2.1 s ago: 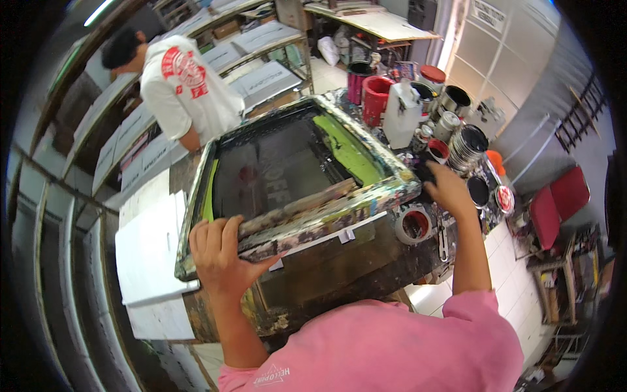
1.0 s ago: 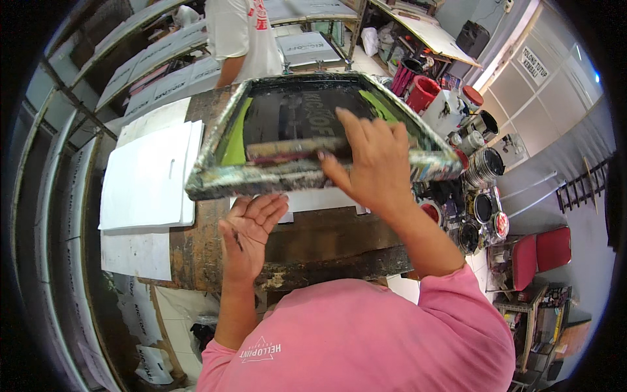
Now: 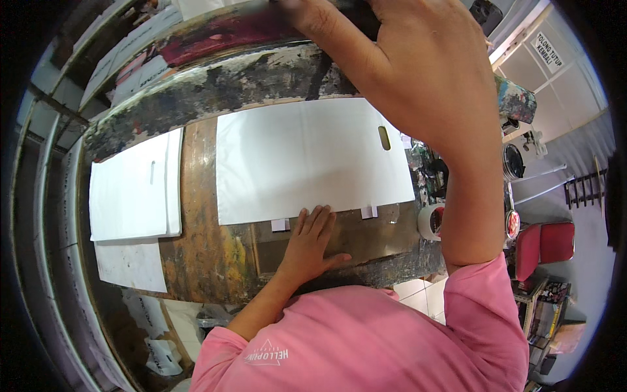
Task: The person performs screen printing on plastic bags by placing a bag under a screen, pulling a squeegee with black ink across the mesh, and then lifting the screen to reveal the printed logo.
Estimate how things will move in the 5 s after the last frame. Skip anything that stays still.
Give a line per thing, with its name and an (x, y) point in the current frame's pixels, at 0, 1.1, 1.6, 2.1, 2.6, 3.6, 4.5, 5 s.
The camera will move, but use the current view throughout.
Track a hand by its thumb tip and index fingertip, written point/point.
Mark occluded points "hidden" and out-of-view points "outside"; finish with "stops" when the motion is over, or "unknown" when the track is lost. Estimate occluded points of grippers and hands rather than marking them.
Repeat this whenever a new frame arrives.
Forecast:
screen printing frame: (284, 69) (340, 150) (386, 118) (323, 132) (305, 148) (303, 149) (286, 138) (243, 67)
wooden squeegee: (274, 24) (351, 236) (375, 177) (333, 214) (317, 234) (291, 57) (291, 216) (196, 12)
left hand: (348, 255)/(331, 213) (186, 267)/(232, 230) (410, 192)/(413, 200) (161, 274)/(217, 225) (218, 253)/(266, 243) (216, 285)/(263, 255) (177, 283)/(235, 238) (272, 229)/(233, 202)
right hand: (282, 3)/(359, 34) (304, 239)/(328, 190) (277, 185)/(327, 150) (300, 211)/(326, 146) (323, 240)/(321, 219) (288, 67)/(298, 59) (313, 212)/(324, 186) (247, 15)/(303, 2)

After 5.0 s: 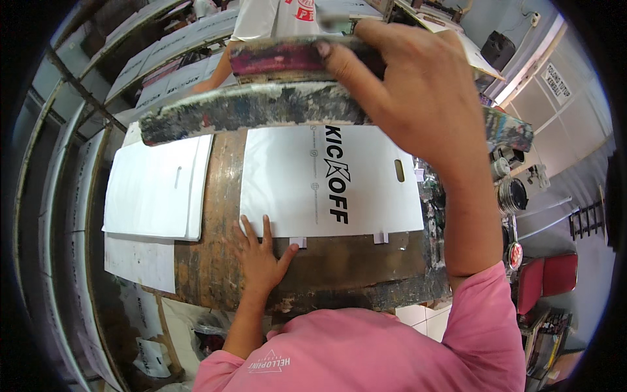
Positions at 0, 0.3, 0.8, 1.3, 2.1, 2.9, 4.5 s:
screen printing frame: (318, 98) (312, 59) (350, 66) (320, 67) (306, 142) (330, 176) (306, 108)
wooden squeegee: (333, 57) (316, 19) (347, 30) (337, 26) (339, 138) (331, 176) (338, 78)
white plastic bag: (331, 179) (332, 159) (355, 175) (285, 173) (143, 216) (143, 216) hidden
white plastic bag: hidden hidden hidden (415, 190) (415, 190) hidden (321, 191)
left hand: (296, 246)/(261, 217) (299, 252)/(263, 222) (301, 230)/(265, 202) (198, 210)/(186, 195) (209, 276)/(239, 203) (239, 283)/(272, 287) (299, 245)/(267, 219)
right hand: (332, 56)/(370, 52) (327, 8)/(382, 40) (334, 1)/(376, 49) (329, 21)/(365, 33) (350, 148)/(379, 70) (326, 190)/(327, 169) (356, 81)/(377, 66)

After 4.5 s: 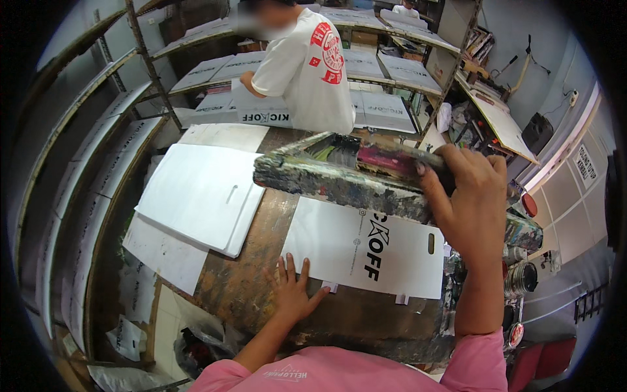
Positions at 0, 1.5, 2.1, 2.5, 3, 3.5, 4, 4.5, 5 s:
screen printing frame: (387, 181) (370, 160) (371, 229) (366, 234) (369, 239) (373, 236) (395, 226) (403, 184) (409, 188)
wooden squeegee: (416, 165) (424, 138) (384, 244) (384, 162) (375, 222) (369, 289) (397, 230) (403, 159) (417, 158)
white plastic bag: (362, 247) (225, 210) (257, 198) (257, 198) (257, 198) (257, 198) (257, 198) hidden hidden
white plastic bag: hidden (353, 237) (353, 237) (353, 237) (353, 237) (353, 237) (353, 237) (370, 241) (357, 237)
left hand: (327, 290)/(304, 259) (276, 236)/(267, 202) (275, 291)/(304, 296) (267, 295)/(298, 301) (266, 292)/(294, 298) (268, 287)/(298, 292) (268, 296)/(291, 246) (327, 293)/(299, 260) (273, 229)/(263, 215)
right hand: (430, 171)/(445, 161) (437, 137)/(455, 107) (389, 253)/(384, 236) (380, 166)/(379, 155) (365, 229)/(372, 216) (358, 295)/(369, 281) (394, 236)/(413, 225) (424, 148)/(445, 172) (425, 150)/(443, 173)

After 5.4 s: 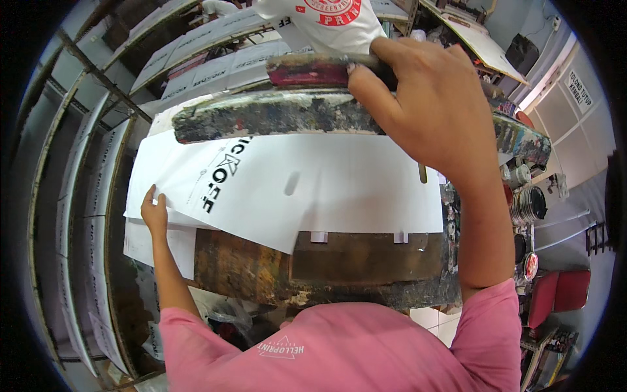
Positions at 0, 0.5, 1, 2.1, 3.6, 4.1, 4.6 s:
screen printing frame: (343, 110) (349, 148) (361, 171) (357, 167) (337, 88) (342, 95) (354, 101)
wooden squeegee: (362, 71) (367, 164) (363, 248) (361, 200) (357, 44) (365, 55) (378, 63)
white plastic bag: (230, 186) (201, 168) (201, 168) (201, 168) hidden hidden hidden
white plastic bag: (367, 186) (367, 186) hidden hidden (350, 173) (321, 180) (201, 185)
left hand: (160, 194)/(152, 185) (227, 259)/(269, 197) (262, 252)/(300, 252) (269, 263)/(299, 256) (316, 198)/(294, 178) (241, 210)/(230, 194) (146, 184)/(127, 170)
right hand: (367, 75)/(391, 66) (355, 174)/(381, 111) (350, 262)/(353, 241) (345, 205)/(353, 193) (357, 46)/(381, 34) (358, 57)/(389, 53) (357, 66)/(383, 43)

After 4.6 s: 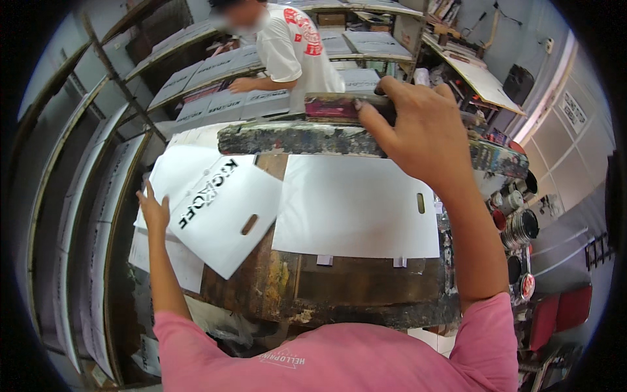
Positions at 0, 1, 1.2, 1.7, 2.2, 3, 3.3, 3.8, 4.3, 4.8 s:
screen printing frame: (362, 137) (357, 202) (357, 203) (361, 202) (363, 200) (353, 124) (353, 128) (353, 137) (358, 194) (358, 201)
wooden squeegee: (382, 108) (360, 135) (359, 148) (366, 256) (374, 251) (373, 94) (370, 97) (377, 107) (377, 248) (366, 243)
white plastic bag: (216, 206) (235, 121) (235, 121) (235, 121) hidden hidden hidden hidden hidden hidden
white plastic bag: (355, 208) hidden hidden hidden hidden (356, 201) (349, 198) (241, 214) (208, 197) (208, 197)
left hand: (163, 197)/(146, 180) (265, 278)/(292, 280) (263, 278)/(287, 284) (262, 273)/(292, 276) (243, 269)/(287, 260) (334, 242)/(305, 217) (286, 219)/(276, 206) (175, 209)/(164, 201) (256, 265)/(295, 258) (275, 278)/(303, 284)
right hand: (366, 110)/(386, 91) (354, 140)/(352, 131) (347, 153)/(354, 145) (355, 268)/(357, 249) (360, 265)/(367, 246) (380, 95)/(392, 92) (382, 98)/(394, 85) (385, 114)/(396, 98) (367, 261)/(371, 230) (361, 258)/(361, 237)

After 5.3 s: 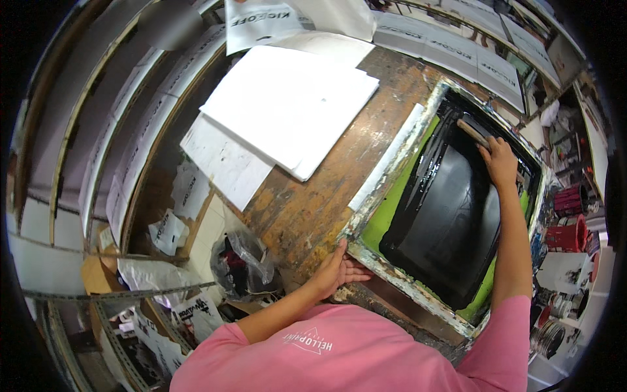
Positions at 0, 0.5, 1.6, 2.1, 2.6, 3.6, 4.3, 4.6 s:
screen printing frame: (451, 206) (455, 210) (590, 180) (573, 188) (561, 215) (558, 208) (549, 206) (556, 221)
wooden squeegee: (490, 145) (439, 284) hidden (599, 163) (581, 194) (559, 160) (550, 163) (555, 187)
white plastic bag: hidden hidden (554, 263) (400, 189) (291, 108) (324, 165) hidden hidden
left hand: (340, 238)/(363, 249) (343, 238)/(371, 246) (424, 209)/(420, 176) (273, 151)/(270, 118) (284, 114)/(264, 96) (415, 285)/(427, 253) (422, 286)/(434, 255) (415, 289)/(426, 257)
right hand: (481, 147)/(488, 142) (429, 292)/(444, 278) unknown

